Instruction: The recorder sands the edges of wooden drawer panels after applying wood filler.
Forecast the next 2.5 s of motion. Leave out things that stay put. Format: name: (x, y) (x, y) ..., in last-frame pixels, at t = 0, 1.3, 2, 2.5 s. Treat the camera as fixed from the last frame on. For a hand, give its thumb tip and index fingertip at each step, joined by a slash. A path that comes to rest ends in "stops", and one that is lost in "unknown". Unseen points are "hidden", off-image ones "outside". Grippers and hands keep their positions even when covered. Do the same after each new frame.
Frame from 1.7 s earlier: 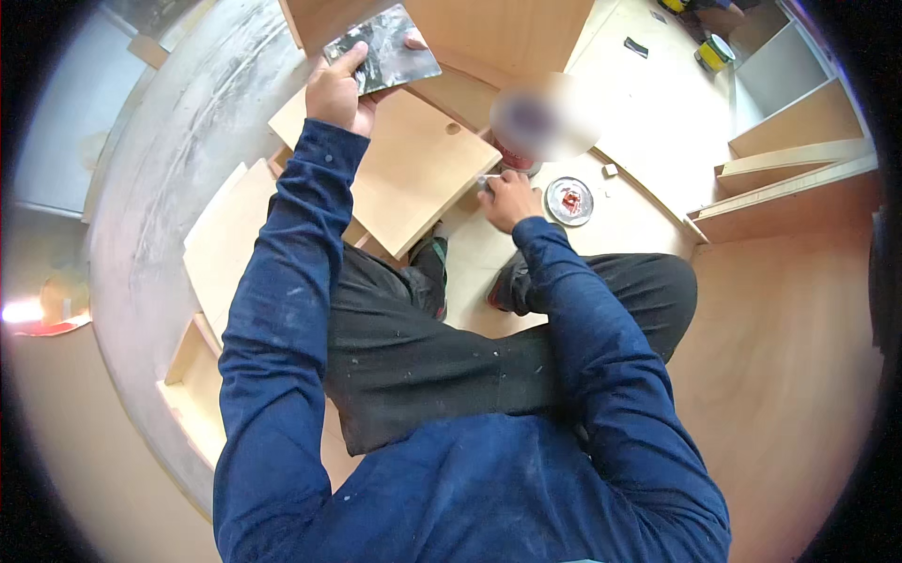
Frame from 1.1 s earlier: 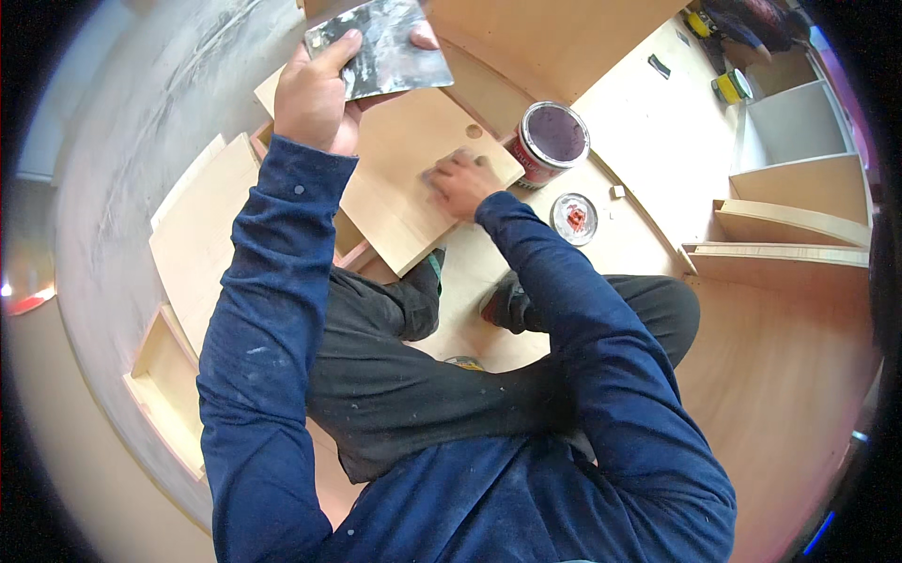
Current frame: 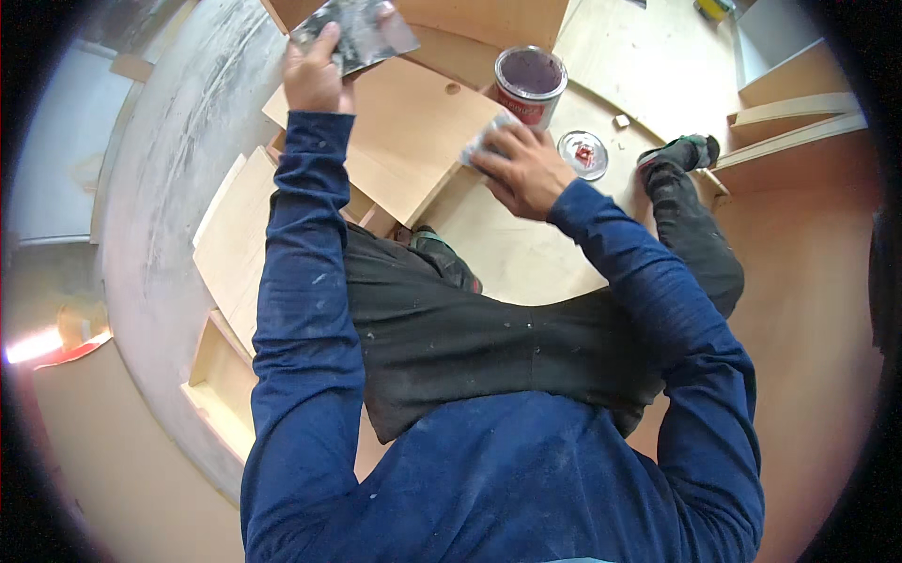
small metal scraper: (488, 142) (466, 196) (455, 193) (449, 208)
left hand: (337, 27)/(334, 16) (319, 35)/(333, 18) (307, 42)/(319, 27) (303, 48)/(310, 30)
right hand: (497, 182)/(478, 158) (468, 228)/(450, 208) (460, 223)/(443, 205) (453, 241)/(435, 219)

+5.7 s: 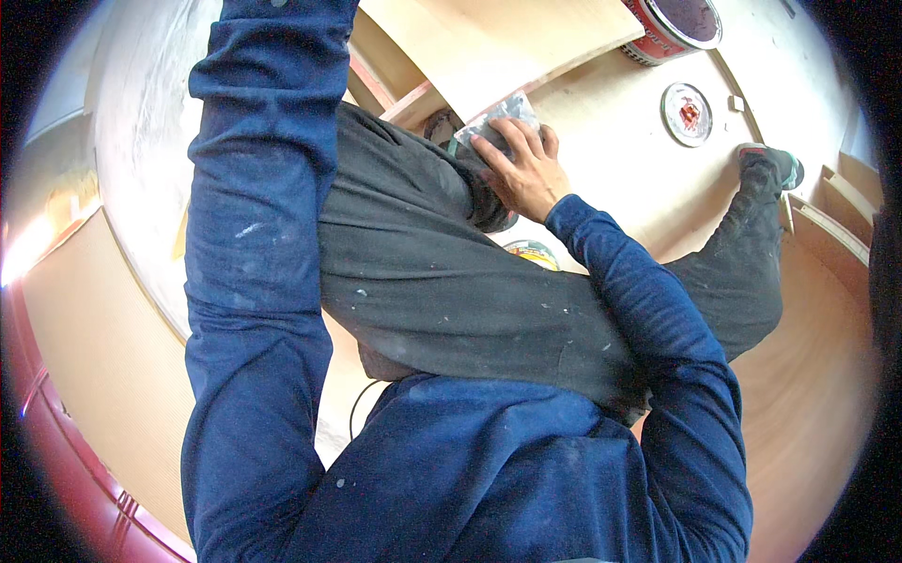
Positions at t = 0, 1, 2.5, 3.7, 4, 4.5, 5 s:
small metal scraper: (498, 129) (707, 16) (583, 75) (572, 87) (558, 92) (556, 91) (550, 92)
right hand: (491, 172)/(475, 140) (712, 65)/(717, 23) (588, 109)/(571, 86) (578, 131)/(558, 95) (560, 130)/(543, 105) (557, 128)/(542, 105) (552, 128)/(536, 103)

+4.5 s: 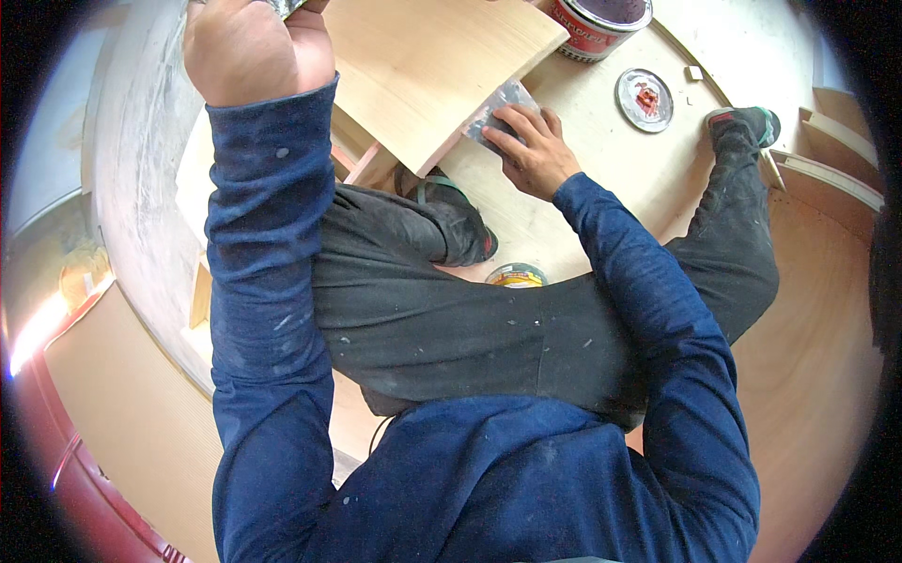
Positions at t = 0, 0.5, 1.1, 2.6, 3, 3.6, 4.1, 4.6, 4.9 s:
large metal scraper with filler: (279, 4) outside outside outside outside outside outside outside outside
small metal scraper: (502, 117) (496, 120) (565, 82) (591, 14) (527, 31) (527, 102) (533, 113) (526, 100) (530, 111)
right hand: (511, 152)/(491, 134) (506, 153)/(484, 134) (556, 89)/(554, 59) (611, 57)/(585, 18) (537, 93)/(520, 44) (533, 141)/(508, 109) (539, 149)/(515, 118) (532, 140)/(511, 110) (536, 152)/(513, 122)

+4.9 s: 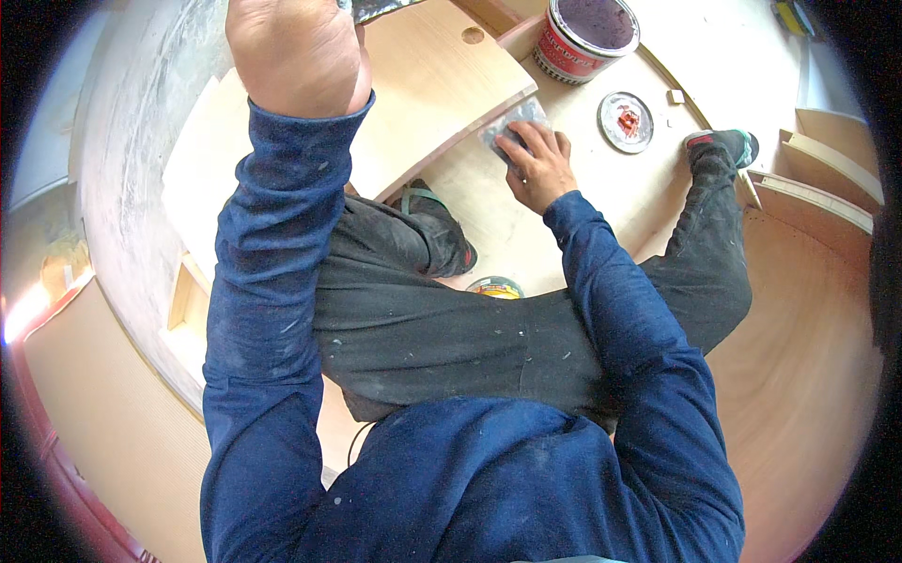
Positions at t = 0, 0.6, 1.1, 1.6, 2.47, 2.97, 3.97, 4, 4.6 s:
large metal scraper with filler: (371, 6) hidden hidden hidden (469, 5) outside outside outside outside
small metal scraper: (516, 131) (502, 129) (499, 139) (491, 135) (550, 101) (558, 54) (535, 107) stops
right hand: (519, 170)/(499, 141) (503, 161)/(488, 142) (503, 177)/(487, 149) (493, 172)/(479, 143) (569, 102)/(559, 69) (564, 106)/(559, 60) (538, 135)/(526, 117) (538, 135)/(525, 117) (549, 145)/(529, 109)

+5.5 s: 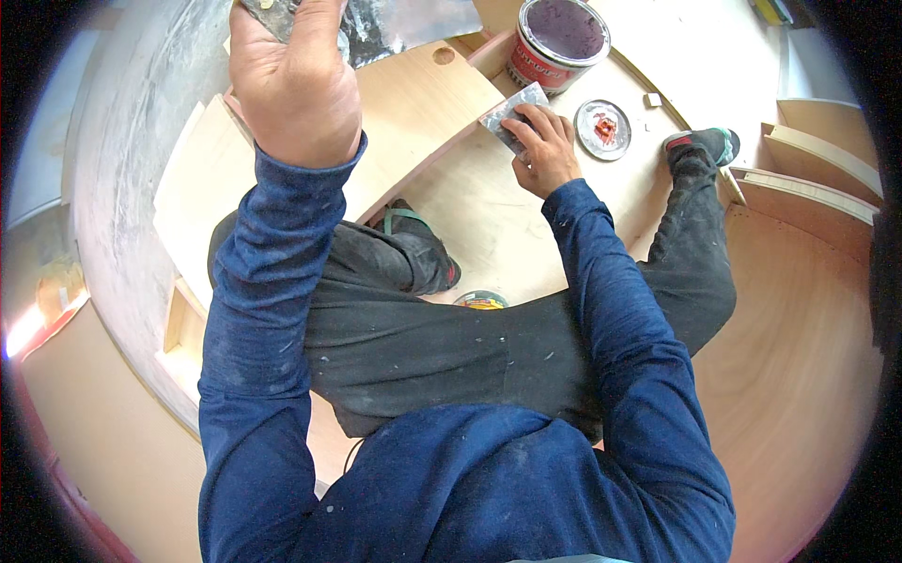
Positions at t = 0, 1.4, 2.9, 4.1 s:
large metal scraper with filler: (374, 17) (386, 17) (454, 50) (449, 28)
small metal scraper: (516, 115) (501, 125) (529, 76) (542, 38)
left hand: outside outside (422, 29)/(442, 10) (427, 19)/outside
right hand: (528, 154)/(508, 122) (512, 158)/(495, 135) (534, 126)/(533, 67) (537, 83)/(533, 35)

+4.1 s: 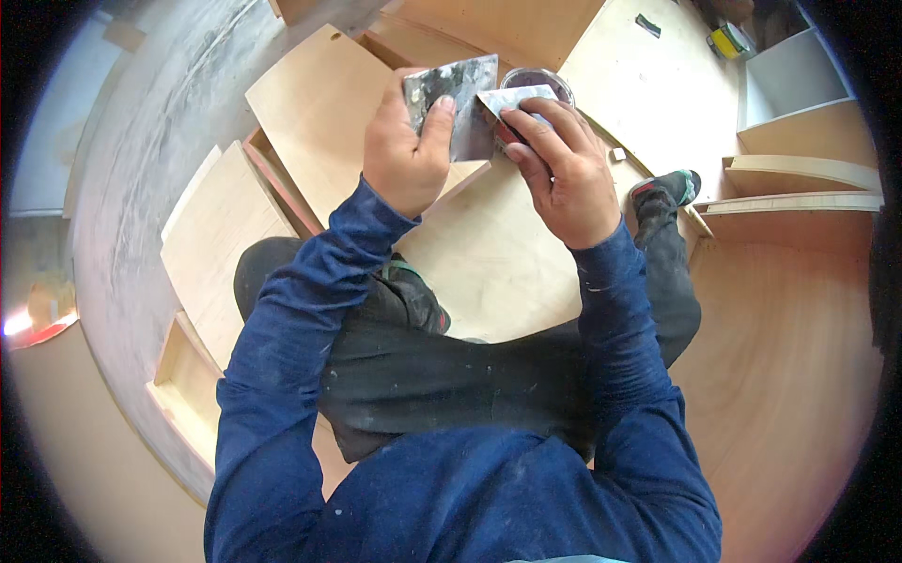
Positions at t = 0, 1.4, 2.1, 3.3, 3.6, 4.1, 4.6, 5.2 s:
large metal scraper with filler: (454, 106) (426, 84) (422, 106) (371, 76) (362, 65) (309, 69) (385, 120) (470, 129)
small metal scraper: (516, 113) (475, 161) (488, 113) (473, 264) (480, 273) (442, 243) (475, 221) (566, 269)
wooden panel with two hinge holes: (359, 129) (359, 129) (359, 129) (359, 129) (359, 129) (359, 129) (340, 127) (379, 147)
left hand: (440, 99)/(434, 81) (396, 83)/(391, 67) (398, 103)/(407, 91) (337, 71)/(346, 53) (327, 67)/(333, 47) (282, 74)/(288, 54) (375, 108)/(369, 103) (455, 120)/(449, 113)
right hand: (513, 145)/(510, 111) (474, 197)/(461, 164) (474, 162)/(466, 126) (480, 226)/(454, 227) (485, 237)/(459, 234) (459, 209)/(428, 205) (483, 187)/(444, 181) (589, 219)/(523, 195)

